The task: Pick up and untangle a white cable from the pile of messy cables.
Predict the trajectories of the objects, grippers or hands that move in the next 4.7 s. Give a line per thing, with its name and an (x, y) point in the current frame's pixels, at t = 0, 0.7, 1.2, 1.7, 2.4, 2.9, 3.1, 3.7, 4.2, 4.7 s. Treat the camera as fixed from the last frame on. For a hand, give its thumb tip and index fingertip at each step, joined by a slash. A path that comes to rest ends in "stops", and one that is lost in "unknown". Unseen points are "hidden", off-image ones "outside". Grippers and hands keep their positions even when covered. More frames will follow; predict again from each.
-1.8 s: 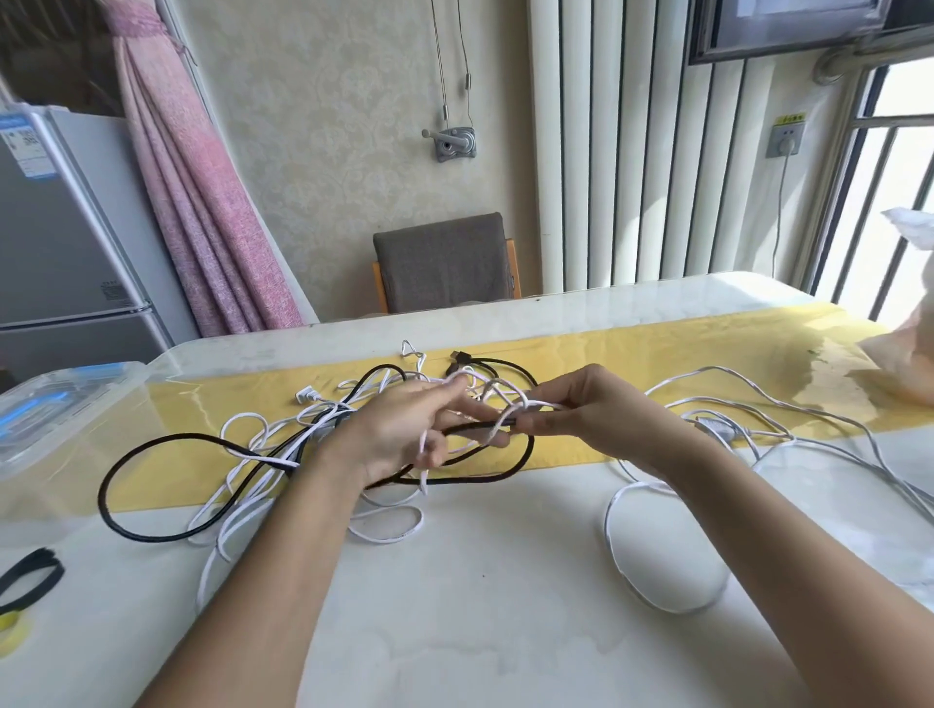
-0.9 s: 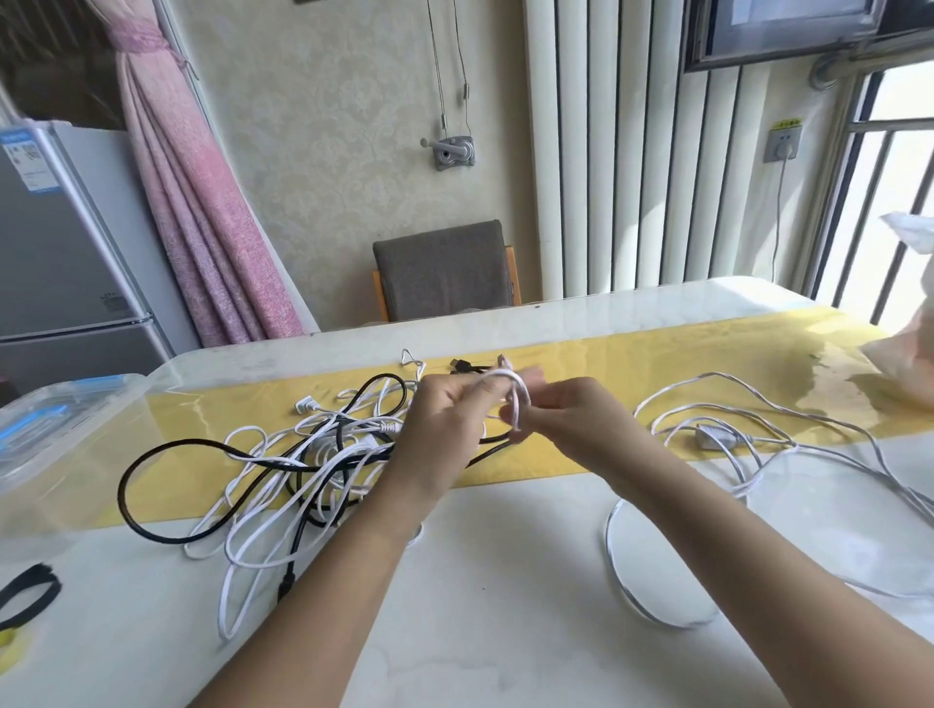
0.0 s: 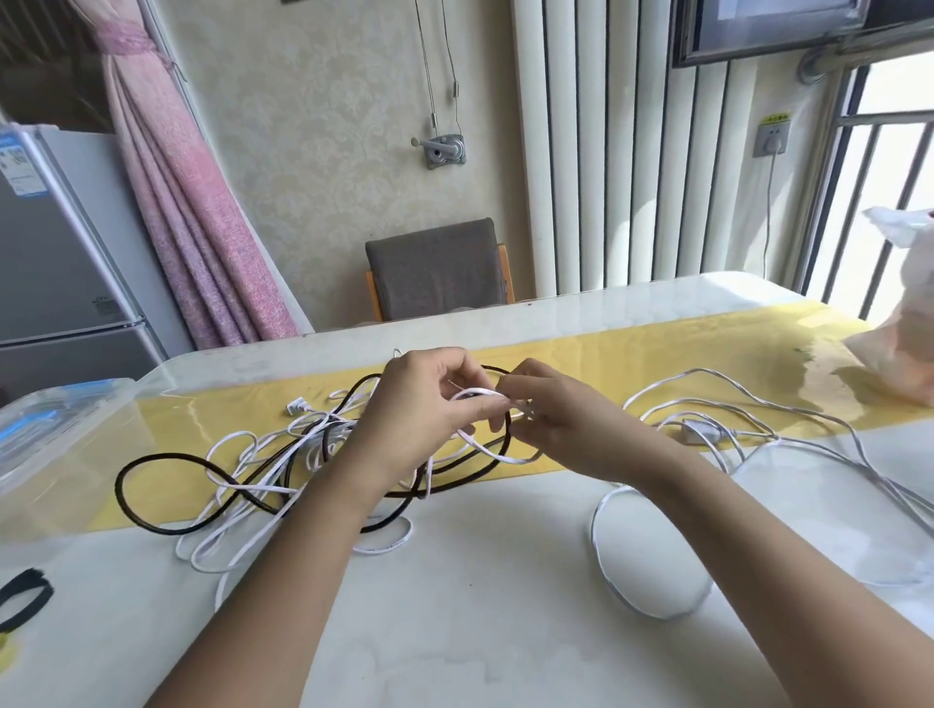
black power cable: (464, 479) (468, 421) (441, 424) (423, 483) (439, 491) (411, 534) (449, 465) (405, 383) (420, 408) (400, 437)
long white cable: (693, 438) (682, 448) (681, 448) (660, 476) (653, 494) (660, 481) (667, 475) (684, 447) (676, 450) (675, 453)
left hand: (512, 402)/(492, 400) (472, 374)/(501, 367) (478, 371)/(463, 381) (402, 349)/(462, 361) (500, 414)/(495, 429) (501, 470)/(509, 549) (466, 451)/(485, 420) (445, 447)/(403, 355) (463, 424)/(460, 460) (412, 403)/(409, 415)
right hand: (513, 431)/(496, 425) (482, 412)/(506, 398) (463, 508)/(444, 362) (533, 393)/(546, 416) (529, 471)/(507, 499) (557, 338)/(597, 380) (662, 274)/(686, 329) (482, 425)/(480, 445) (490, 427)/(494, 428) (501, 407)/(472, 408)

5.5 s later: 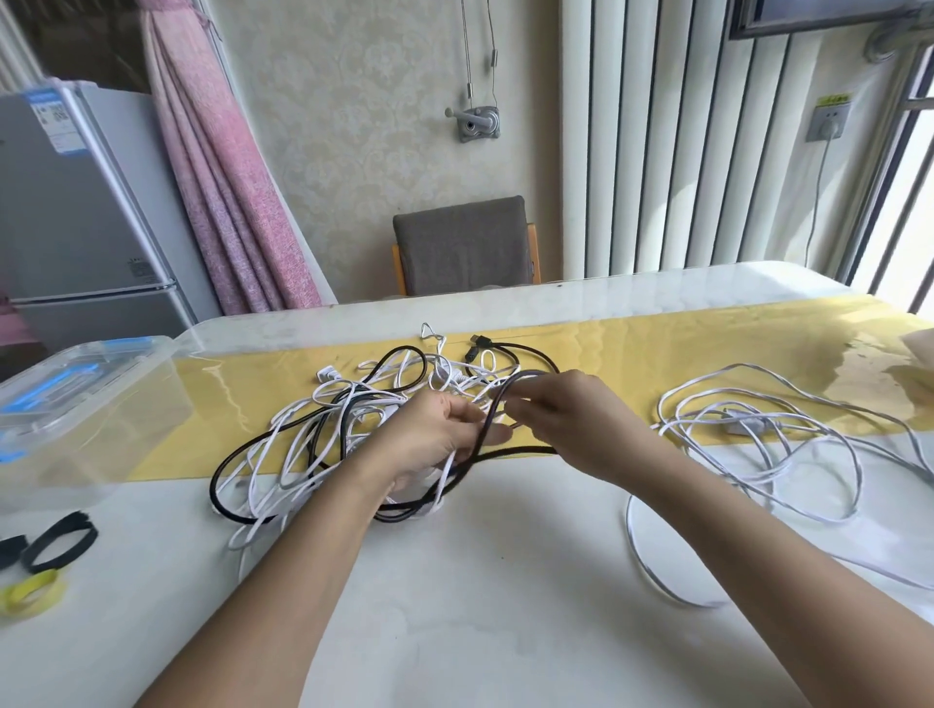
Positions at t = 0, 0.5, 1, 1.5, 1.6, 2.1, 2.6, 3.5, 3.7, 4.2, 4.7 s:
black power cable: (467, 461) (492, 439) (435, 367) (441, 399) (449, 412) (474, 446) (485, 434) (484, 431) (493, 476) (516, 409) (421, 394)
long white cable: (722, 445) (727, 449) (686, 473) (689, 451) (689, 457) (682, 466) (694, 459) (712, 433) (714, 438) (716, 437) (686, 480)
tangled bundle of white cables: (358, 423) (358, 423) (392, 416) (393, 421) (390, 415) (354, 411) (366, 416) (366, 416) (366, 416) (366, 416) (381, 433)
left hand: (510, 439)/(494, 436) (463, 438)/(493, 438) (343, 379)/(374, 349) (407, 414)/(349, 351) (423, 424)/(364, 350) (492, 431)/(477, 404) (493, 404)/(494, 433) (487, 451)/(472, 484) (493, 441)/(503, 471) (518, 419)/(525, 398) (357, 334)/(373, 349)
right hand: (510, 399)/(511, 428) (556, 381)/(542, 393) (606, 325)/(587, 345) (631, 350)/(616, 370) (628, 388)/(608, 403) (576, 387)/(562, 398) (605, 363)/(579, 377) (542, 375)/(517, 383) (518, 395)/(537, 424) (517, 389)/(518, 409) (544, 375)/(541, 405)

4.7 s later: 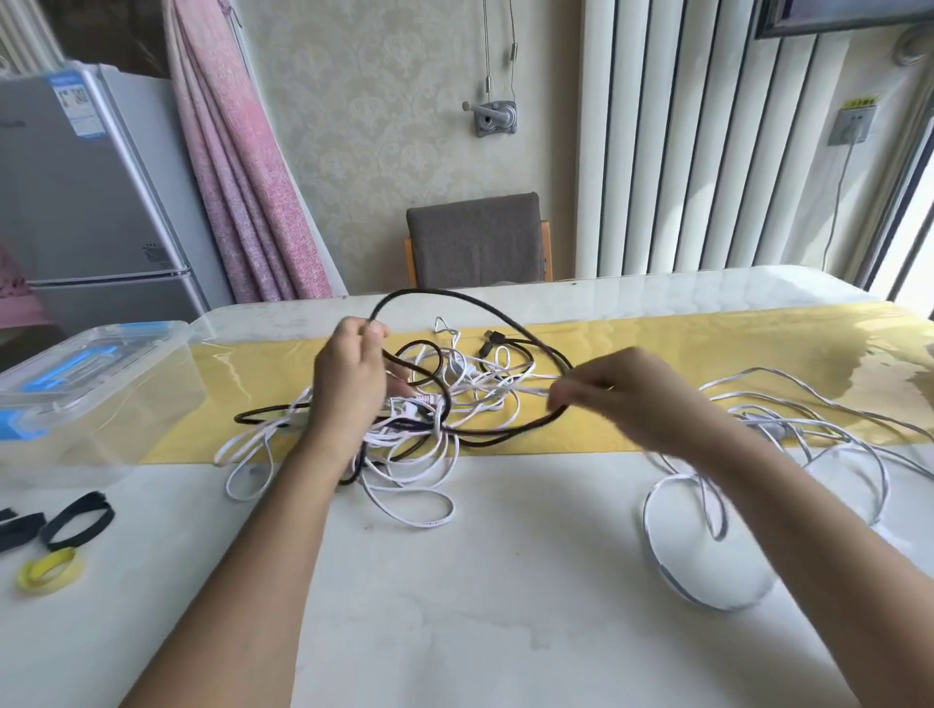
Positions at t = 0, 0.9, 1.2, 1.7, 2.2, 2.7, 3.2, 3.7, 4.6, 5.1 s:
black power cable: (438, 387) (483, 442) (484, 441) (468, 400) (512, 399) (518, 401) (452, 288) (440, 283) (475, 421) (513, 383)
long white cable: (708, 482) (727, 428) (731, 428) (739, 426) (732, 428) (749, 430) (768, 429) (766, 432) (770, 429) (770, 424)
tangled bundle of white cables: (401, 423) (398, 409) (398, 409) (398, 409) (398, 409) (398, 409) (442, 390) (434, 402) (483, 432) (475, 438)
left hand: (376, 324)/(392, 340) (519, 406)/(521, 396) (513, 393)/(518, 385) (456, 416)/(473, 397) (530, 423)/(506, 414) (532, 412)/(529, 404) (353, 291)/(349, 321) (366, 308)/(393, 305) (568, 326)/(558, 357) (506, 381)/(486, 382)
right hand: (565, 372)/(560, 401) (523, 444)/(557, 400) (534, 377)/(553, 404) (567, 372)/(559, 370) (522, 388)/(515, 390) (548, 395)/(552, 380) (631, 345)/(642, 339) (634, 303)/(630, 332) (602, 315)/(601, 326) (598, 328)/(614, 342)

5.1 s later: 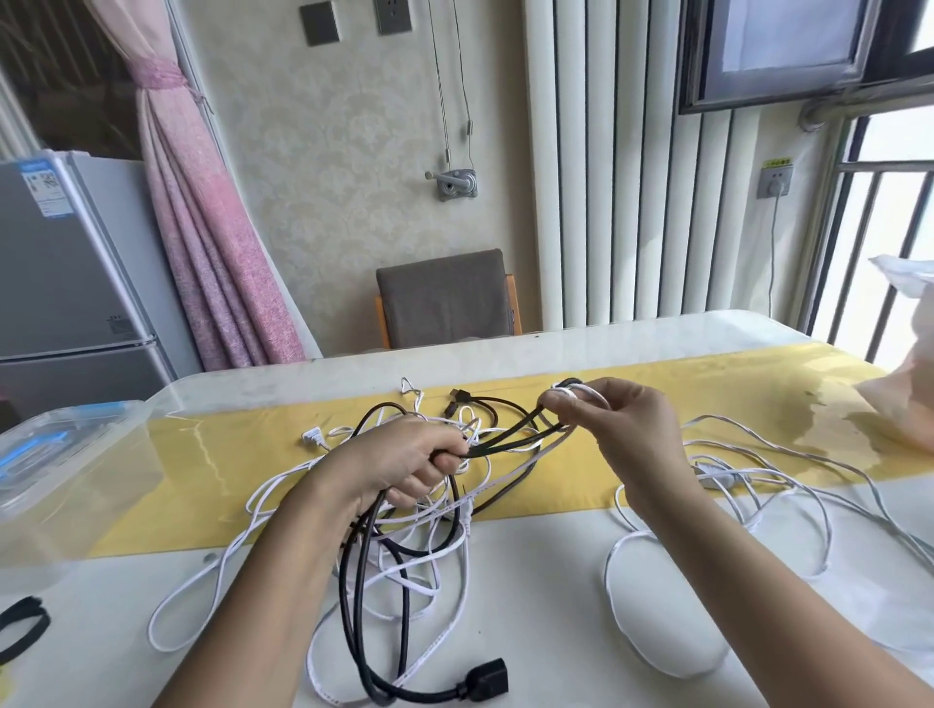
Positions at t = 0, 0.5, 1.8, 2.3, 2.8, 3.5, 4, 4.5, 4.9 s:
black power cable: (467, 453) (456, 482) (387, 412) (418, 429) (438, 448) (453, 525) (447, 471) (450, 514) (447, 515)
long white cable: (708, 482) (697, 482) (672, 510) (676, 523) (669, 523) (694, 489) (682, 486) (685, 495) (692, 497)
tangled bundle of white cables: (416, 526) (399, 531) (401, 486) (418, 504) (416, 515) (365, 494) (395, 532) (402, 538) (402, 538)
left hand: (461, 450)/(438, 456) (475, 443)/(426, 455) (353, 371)/(368, 392) (411, 396)/(398, 396) (440, 426)/(438, 388) (508, 420)/(511, 404) (467, 411)/(471, 383) (454, 422)/(484, 398) (521, 443)/(479, 440)
right hand: (544, 394)/(562, 406) (564, 396)/(571, 412) (586, 390)/(573, 405) (585, 463)/(551, 442) (553, 418)/(521, 411) (510, 428)/(509, 460) (517, 418)/(489, 418) (483, 427)/(470, 441) (508, 426)/(501, 434)

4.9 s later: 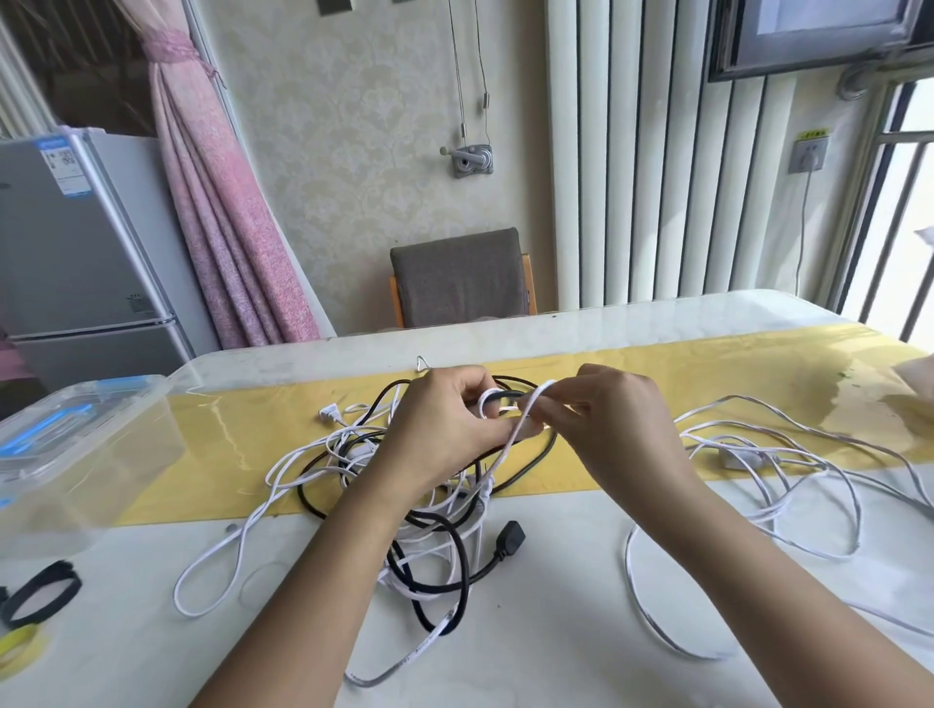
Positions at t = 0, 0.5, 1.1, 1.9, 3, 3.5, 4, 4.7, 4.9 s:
black power cable: (467, 489) (476, 487) (475, 484) (474, 481) (463, 381) (423, 258) (381, 337) (356, 378) (274, 378)
long white cable: (722, 474) (720, 472) (720, 475) (720, 474) (734, 465) (709, 463) (686, 488) (665, 499) (664, 487)
tangled bundle of white cables: (423, 511) (423, 511) (423, 511) (423, 511) (423, 511) (394, 437) (392, 455) (396, 449) (411, 421)
left hand: (542, 418)/(499, 414) (523, 369)/(535, 420) (515, 392)/(511, 396) (492, 381)/(498, 393) (496, 292)/(513, 305) (228, 23)/(239, 55) (201, 352)/(203, 360) (252, 85)/(265, 115) (79, 59)/(99, 79)
right hand: (529, 401)/(521, 409) (534, 398)/(554, 405) (542, 412)/(525, 417) (550, 398)/(535, 401) (554, 361)/(543, 361) (611, 173)/(590, 184) (573, 295)/(560, 302) (548, 258)/(529, 260) (585, 199)/(567, 205)

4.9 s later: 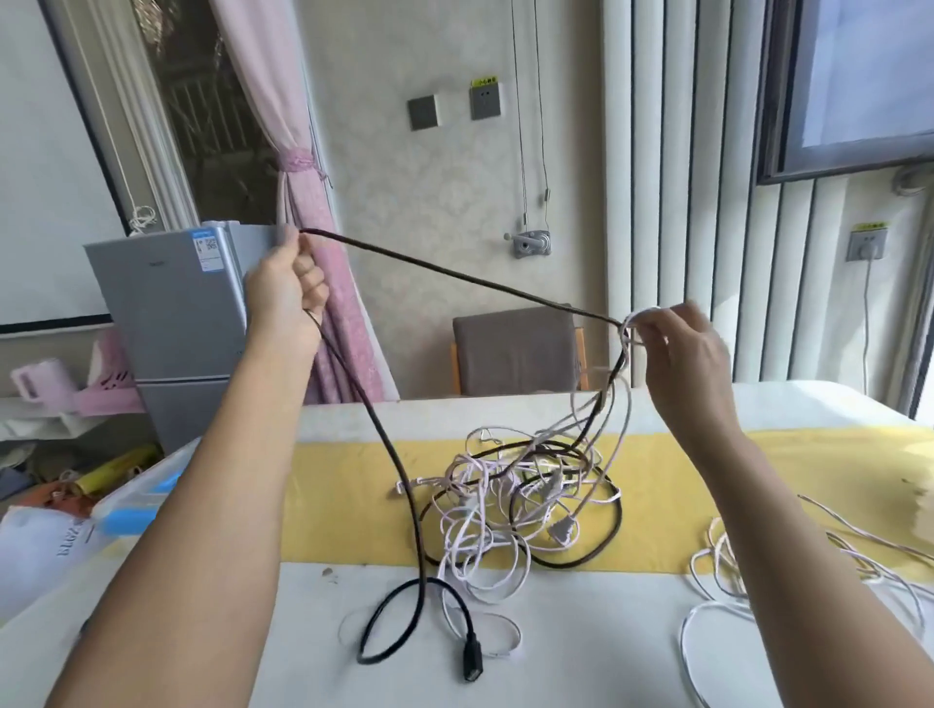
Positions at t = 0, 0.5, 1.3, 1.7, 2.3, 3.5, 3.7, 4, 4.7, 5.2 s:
black power cable: (394, 453) (437, 504) (373, 425) (416, 521) (402, 598) (392, 534) (407, 613) (383, 609) (406, 496) (448, 593)
long white cable: (715, 577) (708, 580) (720, 555) (707, 576) (733, 601) (724, 571) (714, 584) (725, 580) (714, 542) (717, 566)
tangled bundle of white cables: (496, 496) (510, 504) (542, 495) (539, 518) (544, 515) (569, 477) (564, 493) (551, 494) (557, 457) (567, 491)
left hand: (295, 229)/(309, 245) (460, 400)/(465, 400) (307, 237)/(315, 265) (417, 418)/(420, 424) (595, 581)/(548, 577) (386, 531)/(387, 548) (488, 516)/(491, 518) (573, 493)/(557, 527) (385, 347)/(390, 400) (480, 504)/(493, 510)
right hand: (644, 325)/(628, 326) (591, 384)/(581, 391) (668, 327)/(641, 322) (601, 414)/(581, 391) (583, 559)/(590, 570) (609, 452)/(607, 464) (586, 464)/(595, 487) (556, 456)/(556, 489) (616, 346)/(608, 357) (602, 451)/(582, 451)

